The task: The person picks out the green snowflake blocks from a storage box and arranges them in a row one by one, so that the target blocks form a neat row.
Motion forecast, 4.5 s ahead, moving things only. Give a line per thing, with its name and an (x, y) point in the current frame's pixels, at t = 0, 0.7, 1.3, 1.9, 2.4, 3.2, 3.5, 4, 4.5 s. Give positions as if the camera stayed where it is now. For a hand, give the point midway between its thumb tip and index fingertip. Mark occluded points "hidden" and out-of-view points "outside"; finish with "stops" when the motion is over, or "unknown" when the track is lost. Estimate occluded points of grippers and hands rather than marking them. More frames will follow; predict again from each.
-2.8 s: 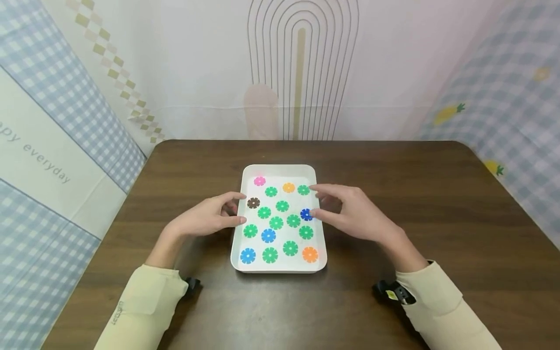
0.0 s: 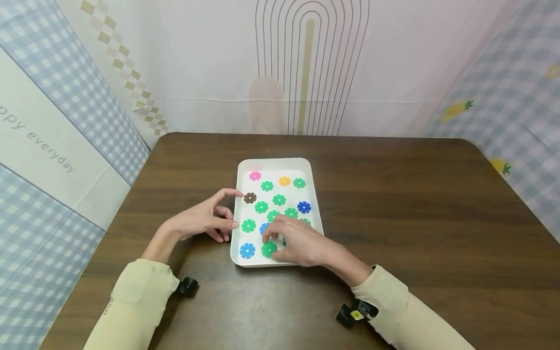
green snowflake block: (270, 250) (266, 253) (266, 236) (275, 216) (309, 180) (326, 184) (327, 190) (326, 196) (326, 199)
right hand: (269, 252) (266, 255) (267, 238) (278, 216) (311, 182) (329, 183) (330, 189) (330, 196) (330, 198)

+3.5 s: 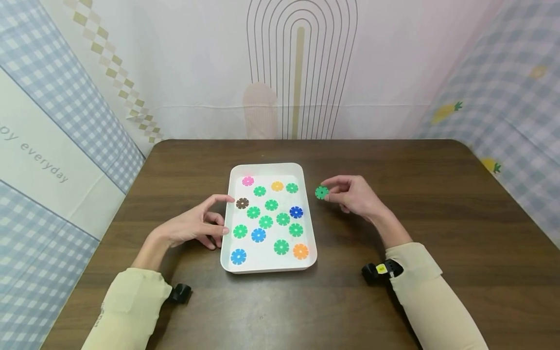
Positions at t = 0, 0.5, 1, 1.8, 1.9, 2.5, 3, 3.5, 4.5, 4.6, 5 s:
right hand: (325, 192) (325, 198) (326, 201) (327, 202) (327, 202) (328, 202) (318, 198) (288, 226) (280, 245) stops

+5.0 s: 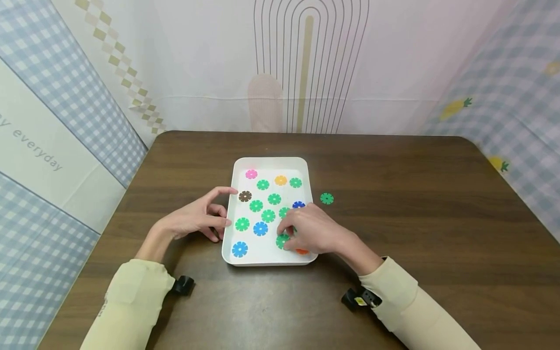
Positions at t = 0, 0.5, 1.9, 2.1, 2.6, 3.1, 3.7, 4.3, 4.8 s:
green snowflake block: (283, 241) (282, 241) (282, 220) (284, 211) (287, 206) (293, 199) (334, 184) (341, 189) (343, 194)
right hand: (283, 242) (282, 243) (282, 224) (284, 216) (287, 207) (295, 199) (334, 185) (342, 189) (345, 194)

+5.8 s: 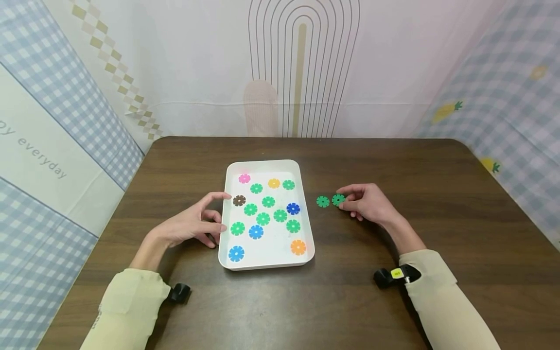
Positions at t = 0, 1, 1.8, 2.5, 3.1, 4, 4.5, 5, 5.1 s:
right hand: (340, 201) (340, 199) (303, 216) (295, 224) (295, 226) (294, 226) (293, 226) (291, 229) (290, 230)

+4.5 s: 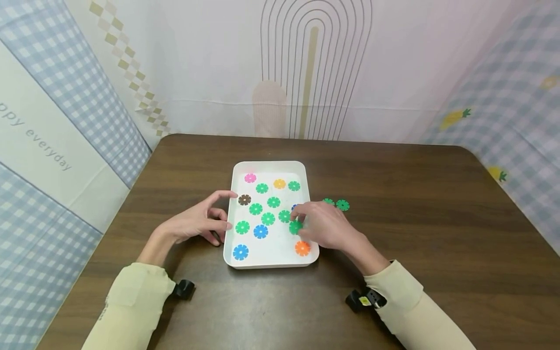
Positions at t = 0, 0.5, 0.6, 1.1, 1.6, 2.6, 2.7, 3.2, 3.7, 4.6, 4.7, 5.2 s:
green snowflake block: (296, 227) (293, 229) (293, 230) (293, 228) (292, 227) (292, 227) (292, 228) (292, 227) (294, 219) (330, 203) (338, 199) (353, 201)
right hand: (298, 227) (295, 230) (295, 231) (295, 228) (295, 227) (295, 226) (295, 226) (295, 226) (300, 217) (335, 202) (343, 200) (360, 199)

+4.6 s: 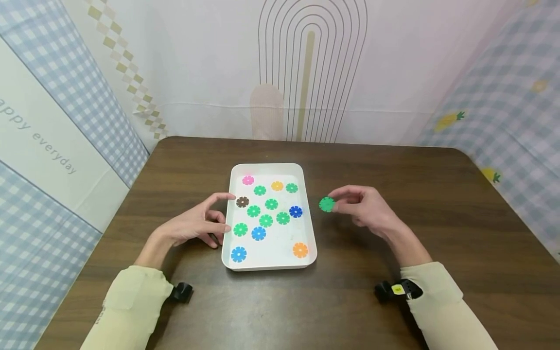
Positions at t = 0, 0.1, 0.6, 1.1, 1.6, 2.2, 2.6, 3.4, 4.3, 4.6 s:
green snowflake block: (327, 204) (336, 200) (350, 202) (356, 204) (355, 207) stops
right hand: (333, 203) (340, 201) (357, 200) (361, 202) (360, 205) (359, 206) (361, 204) (307, 208) (290, 219) (289, 218)

